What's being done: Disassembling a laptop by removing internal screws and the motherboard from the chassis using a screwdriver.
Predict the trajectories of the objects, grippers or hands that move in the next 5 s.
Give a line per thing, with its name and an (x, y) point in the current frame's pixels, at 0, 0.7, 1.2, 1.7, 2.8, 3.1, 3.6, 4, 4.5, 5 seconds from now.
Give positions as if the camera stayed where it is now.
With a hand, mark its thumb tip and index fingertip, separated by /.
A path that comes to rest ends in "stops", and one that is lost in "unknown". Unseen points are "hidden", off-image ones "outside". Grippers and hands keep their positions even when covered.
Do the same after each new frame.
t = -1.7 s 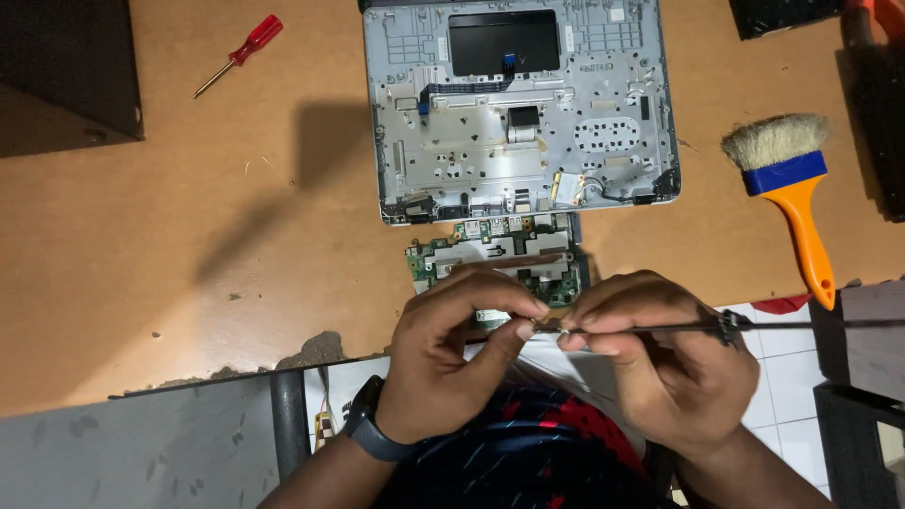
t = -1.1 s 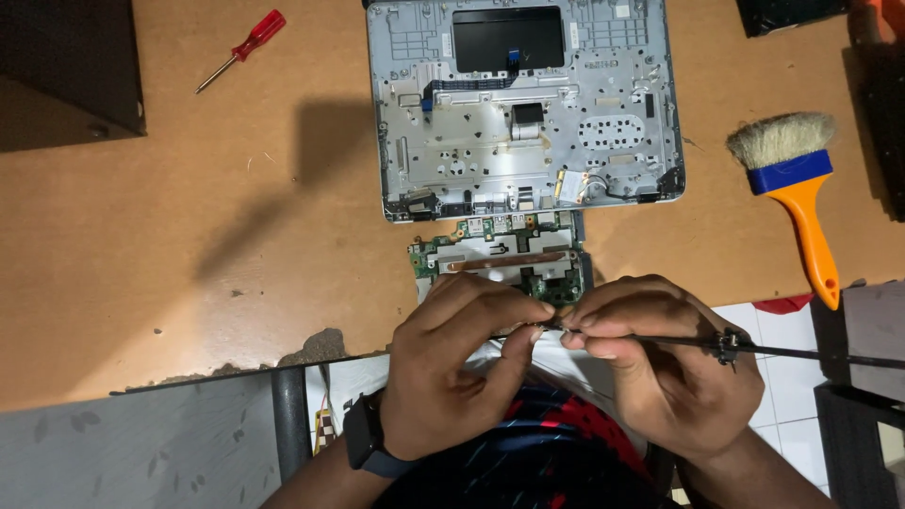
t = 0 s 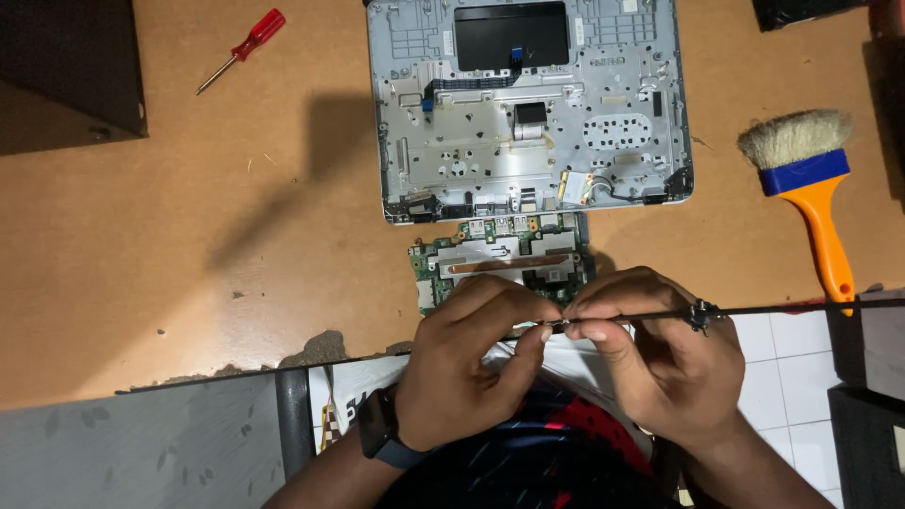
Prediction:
long red-handled screwdriver with magnet on shaft: (703, 314) (721, 318) (728, 332) (727, 350) (713, 376) (694, 323) (720, 262) (718, 258) (713, 259) (708, 255)
left hand: (539, 327)/(555, 314) (546, 326)/(559, 310) (541, 337)/(551, 319) (535, 337)/(546, 318) (533, 344)/(549, 321) (533, 324)/(544, 305) (545, 297)/(548, 283) (546, 295)/(552, 290) (544, 293)/(549, 285) (548, 287)/(550, 278)
right hand: (585, 322)/(580, 320) (601, 323)/(598, 312) (599, 333)/(599, 323) (592, 341)/(598, 326) (577, 346)/(586, 338) (579, 316)/(625, 299) (619, 279)/(612, 279) (618, 275)/(613, 276) (616, 275)/(610, 274) (611, 274)/(609, 270)

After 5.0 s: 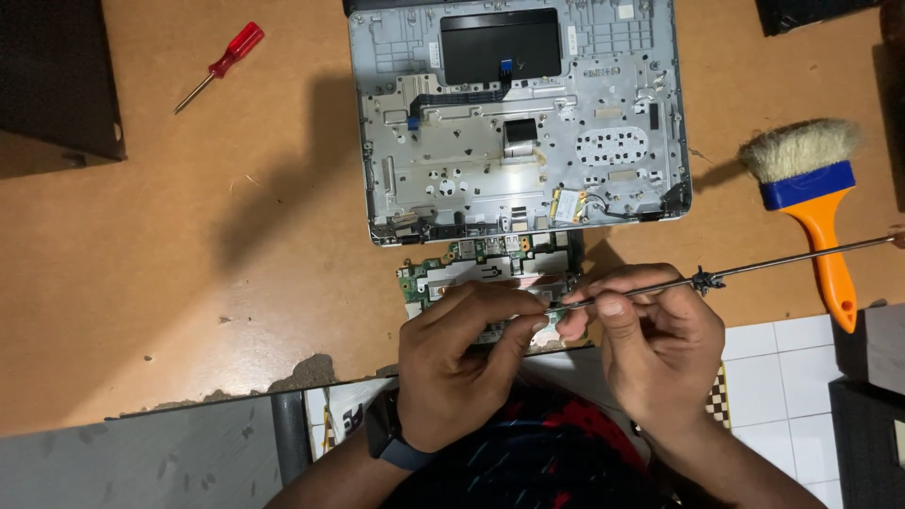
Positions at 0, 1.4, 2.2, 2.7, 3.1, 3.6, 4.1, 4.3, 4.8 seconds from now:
long red-handled screwdriver with magnet on shaft: (704, 281) (703, 287) (702, 288) (707, 296) (712, 301) stops
left hand: (538, 317)/(539, 308) (540, 320)/(554, 313) (542, 325)/(561, 313) (544, 327)/(563, 322) (544, 328)/(563, 323) (541, 331)/(555, 325) stops
right hand: (604, 298)/(602, 293) (599, 299)/(595, 301) (599, 301)/(599, 300) (604, 308)/(604, 309) stops

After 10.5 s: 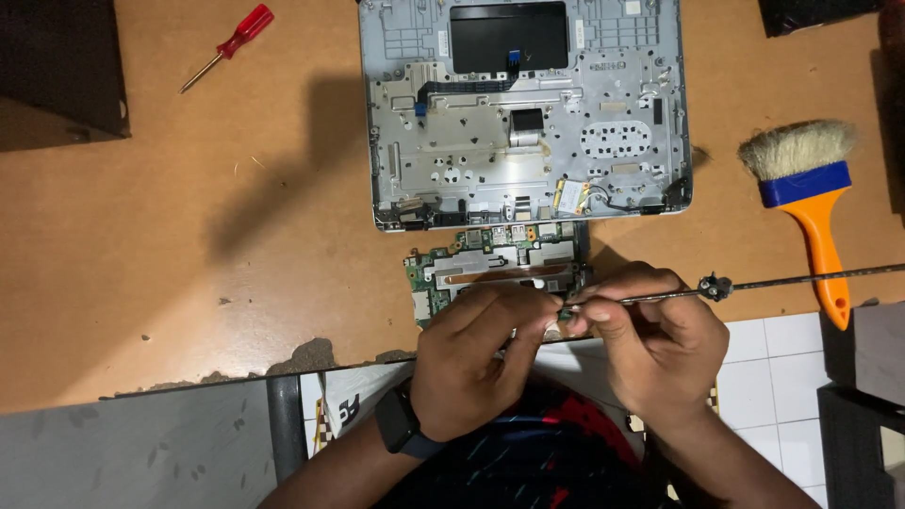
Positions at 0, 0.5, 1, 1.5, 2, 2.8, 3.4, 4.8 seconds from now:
long red-handled screwdriver with magnet on shaft: (714, 288) (732, 289) (727, 295) (711, 277) (684, 249) (603, 285) (588, 229) (649, 259)
left hand: (540, 318)/(552, 308) (550, 315)/(556, 306) (545, 312)/(556, 304) (522, 299)/(546, 286) (498, 281)/(528, 265) (414, 334)/(458, 310) (394, 304)/(450, 262) (327, 239)/(294, 249)
right hand: (592, 302)/(600, 296) (606, 304)/(611, 301) (595, 305)/(604, 296) (584, 288)/(586, 280) (568, 261)/(564, 260) (480, 305)/(480, 299) (492, 258)/(492, 258) (514, 267)/(521, 258)

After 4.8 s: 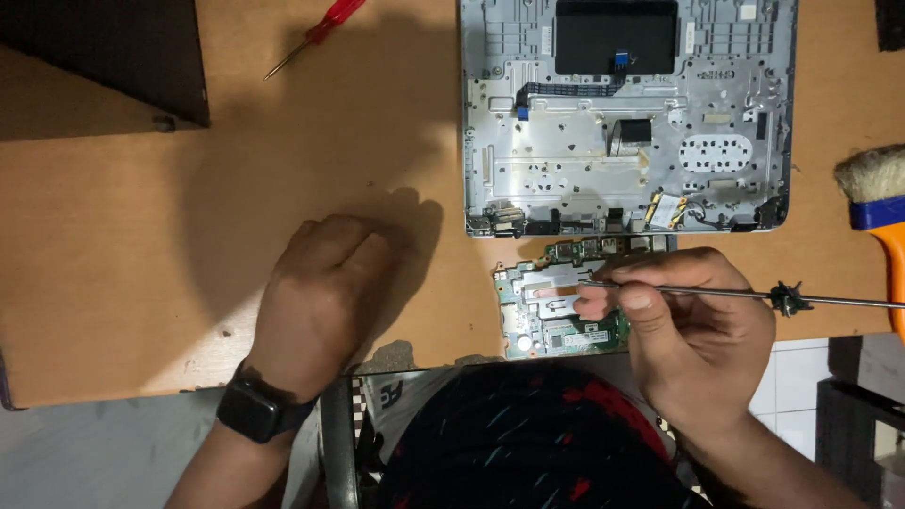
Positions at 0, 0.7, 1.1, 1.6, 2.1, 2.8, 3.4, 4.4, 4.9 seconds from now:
long red-handled screwdriver with magnet on shaft: (785, 297) (755, 292) (751, 285) (757, 292) (811, 389) (801, 387) (801, 396) (801, 351) (797, 349)
left hand: (420, 246)/(388, 256) (361, 256)/(383, 238) (349, 217)/(360, 211) (353, 239)/(348, 249) (559, 337)/(562, 330) (587, 348)/(578, 333) (594, 363)/(571, 345) (601, 351)/(590, 330) (604, 353)/(593, 327)
right hand: (626, 290)/(629, 279) (611, 291)/(614, 288) (607, 286)/(613, 283) (612, 288)/(614, 283) (635, 363)/(627, 350) (630, 350)/(621, 344) (632, 354)/(621, 350) (636, 342)/(627, 331) (635, 339)/(627, 331)

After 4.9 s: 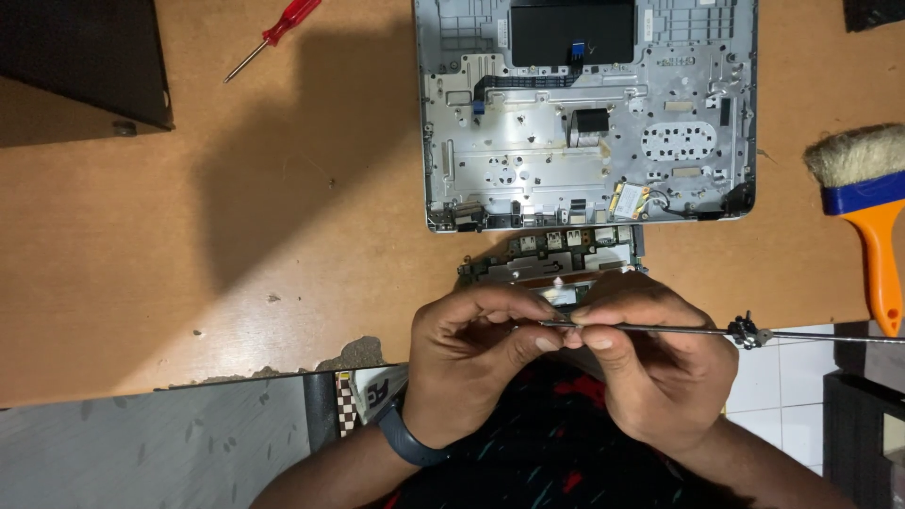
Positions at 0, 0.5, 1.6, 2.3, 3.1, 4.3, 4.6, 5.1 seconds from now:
long red-handled screwdriver with magnet on shaft: (745, 332) (746, 328) (838, 310) (806, 311) (788, 320) (766, 285) (760, 283) (755, 278)
left hand: (557, 341)/(547, 315) (560, 345)/(549, 309) (449, 284)/(456, 276) (447, 288)/(461, 280) (448, 287)/(459, 281) (449, 286)/(468, 284) stops
right hand: (590, 326)/(583, 319) (594, 323)/(586, 314) (693, 281)/(698, 277) (668, 293)/(670, 284) (653, 301)/(655, 295) (634, 266)/(637, 261) stops

